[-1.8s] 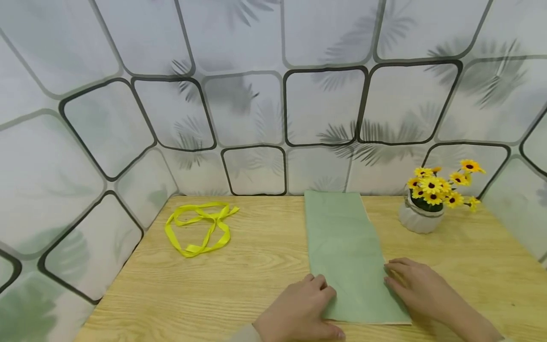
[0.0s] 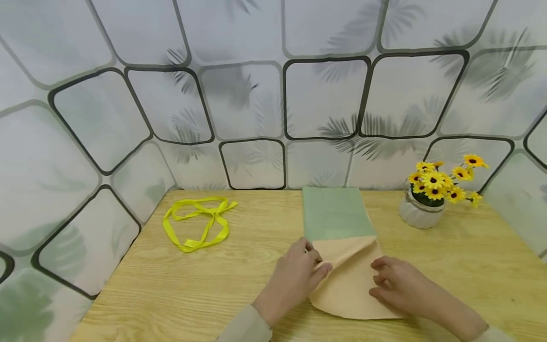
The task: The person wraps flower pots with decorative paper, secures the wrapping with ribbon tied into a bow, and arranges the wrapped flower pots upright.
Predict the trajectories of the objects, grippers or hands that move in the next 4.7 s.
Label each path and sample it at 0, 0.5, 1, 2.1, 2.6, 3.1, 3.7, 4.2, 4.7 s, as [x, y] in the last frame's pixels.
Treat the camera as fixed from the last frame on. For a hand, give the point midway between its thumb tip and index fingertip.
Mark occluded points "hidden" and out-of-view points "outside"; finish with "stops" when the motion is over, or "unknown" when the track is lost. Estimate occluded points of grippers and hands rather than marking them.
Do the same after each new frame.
green and peach wrapping paper: [344, 251] [345, 250] [343, 250] [340, 252] [336, 252] [328, 252] [322, 252] stops
left hand: [326, 266] [320, 261] [319, 253] [302, 255] [292, 258] [282, 264] [273, 276] [271, 291] [268, 289]
right hand: [371, 292] [373, 293] [374, 296] [384, 298] [386, 299] stops

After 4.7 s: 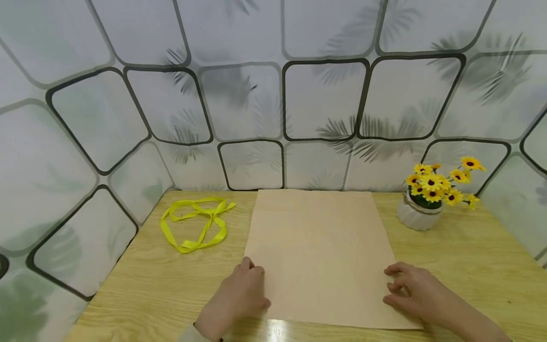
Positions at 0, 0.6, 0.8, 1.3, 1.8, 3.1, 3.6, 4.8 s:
white pot of yellow flowers: [424, 199] [424, 199] [424, 199] [424, 201] [425, 200] [419, 200] [412, 202] [365, 202]
left hand: [265, 291] [272, 280] stops
right hand: [386, 300] [382, 279] [402, 243] [434, 212] [421, 201] [418, 202] [413, 204] [364, 210]

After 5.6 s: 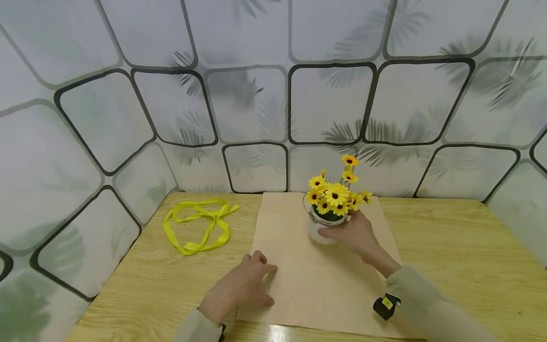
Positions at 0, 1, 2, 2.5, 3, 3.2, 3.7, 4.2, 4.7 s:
white pot of yellow flowers: [328, 212] [302, 215] [304, 219] [305, 218] [304, 219] [304, 219] [293, 213] [287, 211] [285, 210]
left hand: [276, 285] [276, 286] [287, 248] [302, 228] [300, 228] [301, 228] [293, 225] [289, 223] [287, 224]
right hand: [328, 215] [304, 218] [306, 223] [319, 224] [318, 225] [317, 226] [314, 217] [311, 214] [307, 213]

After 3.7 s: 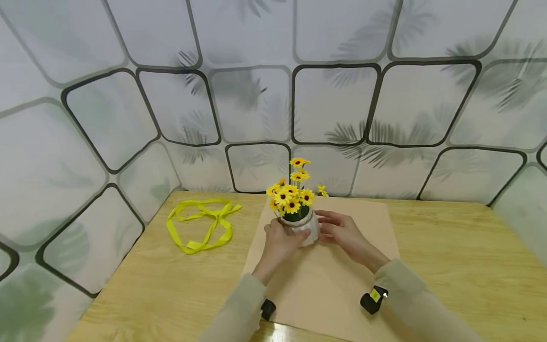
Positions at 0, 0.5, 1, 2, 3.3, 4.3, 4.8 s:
white pot of yellow flowers: [296, 214] [290, 211] [287, 210] [281, 214] [274, 222] stops
left hand: [295, 226] [291, 223] [289, 224] [294, 221] [285, 229] [280, 225] [279, 224]
right hand: [317, 217] [313, 215] [309, 214] [301, 212] [289, 214] stops

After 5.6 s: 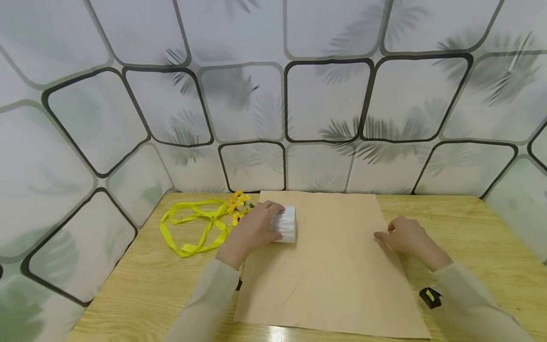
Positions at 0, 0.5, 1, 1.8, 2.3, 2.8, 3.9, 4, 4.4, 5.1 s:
green and peach wrapping paper: [320, 257] [322, 257] [339, 260] [345, 262] [350, 260] hidden [316, 266] [314, 265] [309, 260] [307, 256]
white pot of yellow flowers: [273, 222] [275, 223] [289, 225] [295, 226] [294, 227] [294, 227] [292, 227] [292, 227] [254, 208] [254, 208]
left hand: [284, 223] [285, 224] [299, 225] [302, 226] [302, 227] [302, 226] [300, 213] [301, 212] [295, 212] [274, 211]
right hand: [383, 235] [384, 239] [400, 242] [416, 240] [412, 230] unknown

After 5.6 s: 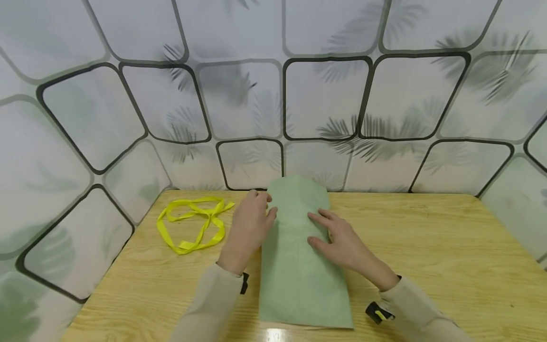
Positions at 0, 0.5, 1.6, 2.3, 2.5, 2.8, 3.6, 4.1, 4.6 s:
green and peach wrapping paper: [303, 252] [302, 251] [299, 253] [293, 253] [294, 254] [293, 255] [288, 254] [285, 242] [301, 239]
white pot of yellow flowers: [252, 206] [252, 206] [250, 213] [255, 208] [255, 207] [254, 208] [262, 199] [284, 187] [317, 196]
left hand: [276, 208] [300, 224] [296, 225] [301, 225] [301, 224] [303, 227] [301, 225] [304, 226] [310, 232]
right hand: [310, 225] [317, 215] [316, 216] [312, 218] [311, 216] [311, 216] [310, 218] [311, 227] [316, 245]

